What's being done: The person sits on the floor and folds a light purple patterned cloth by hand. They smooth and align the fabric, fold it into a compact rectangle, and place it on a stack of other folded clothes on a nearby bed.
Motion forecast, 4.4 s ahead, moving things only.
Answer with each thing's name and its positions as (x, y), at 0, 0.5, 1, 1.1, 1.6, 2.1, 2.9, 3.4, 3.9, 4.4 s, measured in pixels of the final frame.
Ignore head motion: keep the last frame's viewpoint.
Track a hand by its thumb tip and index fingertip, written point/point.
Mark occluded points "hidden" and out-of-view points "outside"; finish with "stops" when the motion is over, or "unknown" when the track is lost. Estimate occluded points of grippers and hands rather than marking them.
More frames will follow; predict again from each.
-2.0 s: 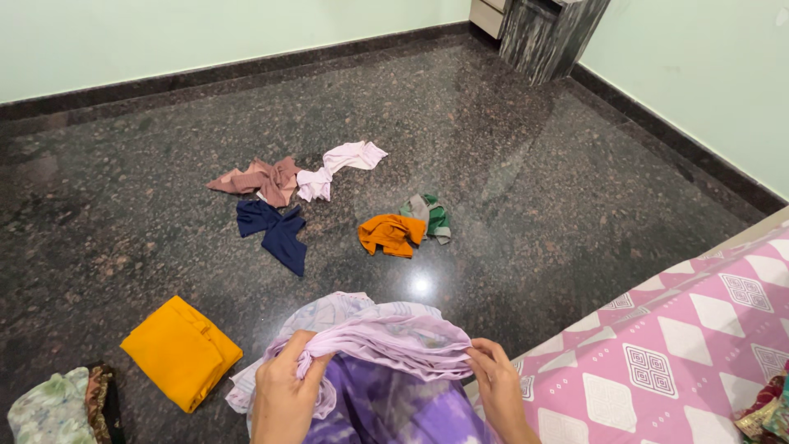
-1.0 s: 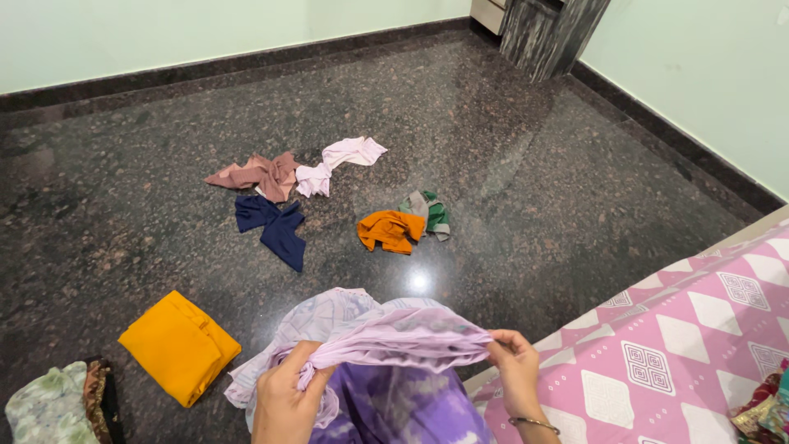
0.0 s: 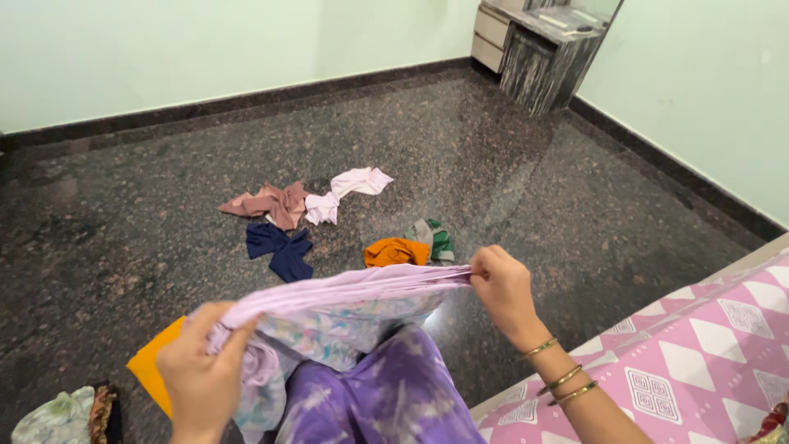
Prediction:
light purple patterned cloth: (335, 323) (292, 306) (311, 241) (319, 248) (355, 260) (364, 255) (375, 278) (381, 260) (351, 265) (338, 267)
left hand: (254, 321)/(242, 311) (165, 236)/(155, 235) (195, 98)/(176, 101) (209, 112)/(187, 119) (233, 184)/(230, 190) (307, 204)/(320, 216) (363, 248)/(359, 246) (383, 263)/(375, 248) (331, 225)/(338, 212) (277, 223)/(279, 207)
right hand: (476, 275)/(478, 271) (443, 290)/(447, 276) (493, 94)/(501, 94) (493, 105)/(499, 105) (537, 177)/(546, 165) (380, 243)/(389, 233) (389, 265)/(406, 261) (384, 273)/(394, 256) (420, 299)/(423, 277) (433, 261)/(433, 249)

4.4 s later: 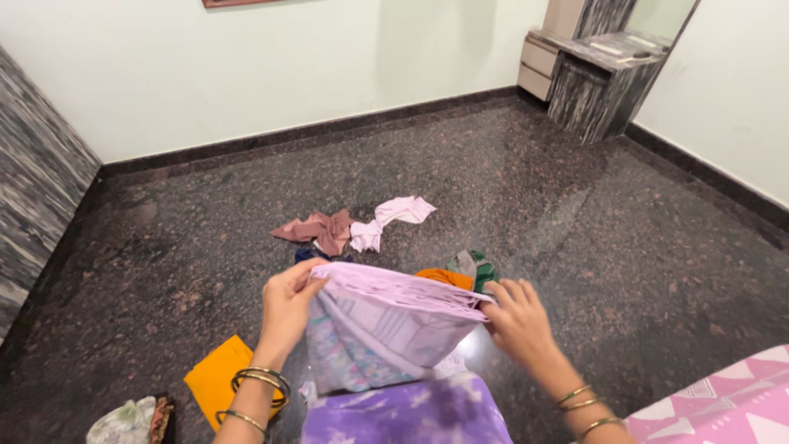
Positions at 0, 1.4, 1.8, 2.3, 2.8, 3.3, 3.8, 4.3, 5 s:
light purple patterned cloth: (385, 327) (432, 233) (405, 253) (404, 264) (421, 279) (425, 201) (421, 366) (437, 272) (493, 306)
left hand: (328, 280)/(330, 263) (296, 89)/(288, 59) (283, 106)/(276, 81) (260, 117)/(253, 89) (256, 156)/(266, 129) (278, 148)/(324, 145) (361, 348)/(372, 344) (370, 195)/(379, 187) (419, 201)/(422, 198)
right hand: (483, 324)/(483, 311) (596, 79)/(606, 79) (561, 119)/(558, 113) (558, 115)/(556, 106) (591, 137)/(593, 115) (611, 92)/(549, 96) (474, 332)/(471, 330) (508, 211)/(506, 204) (620, 177)/(607, 189)

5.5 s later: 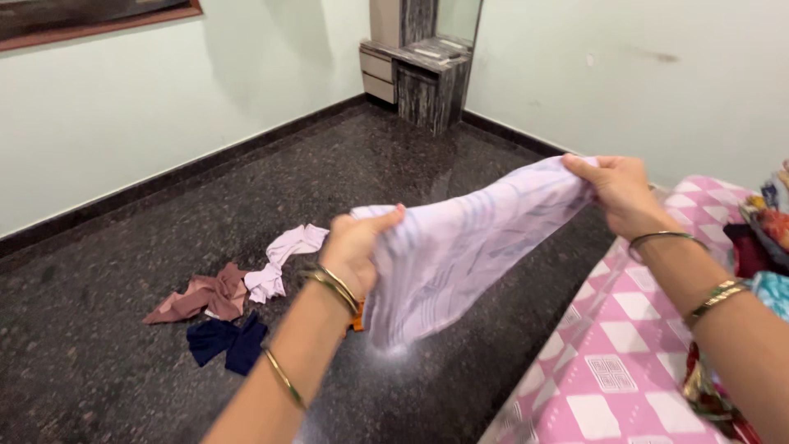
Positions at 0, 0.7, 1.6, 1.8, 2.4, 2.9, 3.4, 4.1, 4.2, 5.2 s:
light purple patterned cloth: (459, 253) outside outside outside outside outside outside outside outside outside
left hand: (401, 209)/(399, 210) outside outside outside outside outside/(609, 428) outside/(626, 438) outside/(652, 429) (623, 438)/(606, 402) (558, 417)/(562, 430)
right hand: (567, 160)/(566, 170) outside outside outside outside outside outside outside outside (655, 406)/(677, 396)

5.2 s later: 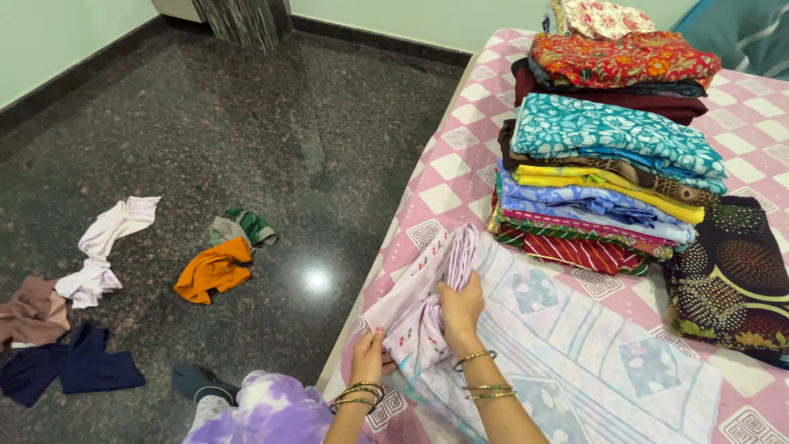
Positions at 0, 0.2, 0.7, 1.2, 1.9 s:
light purple patterned cloth: (542, 345) (538, 341) (535, 347) (554, 345) (593, 354)
left hand: (377, 326)/(388, 334) (365, 319)/(380, 327) (449, 318)/(429, 271) (430, 319)/(393, 302) (525, 371)/(534, 340)
right hand: (438, 286)/(459, 269) (414, 293)/(437, 269) (571, 375)/(581, 355) (483, 331)/(500, 307) (503, 328)/(503, 312)

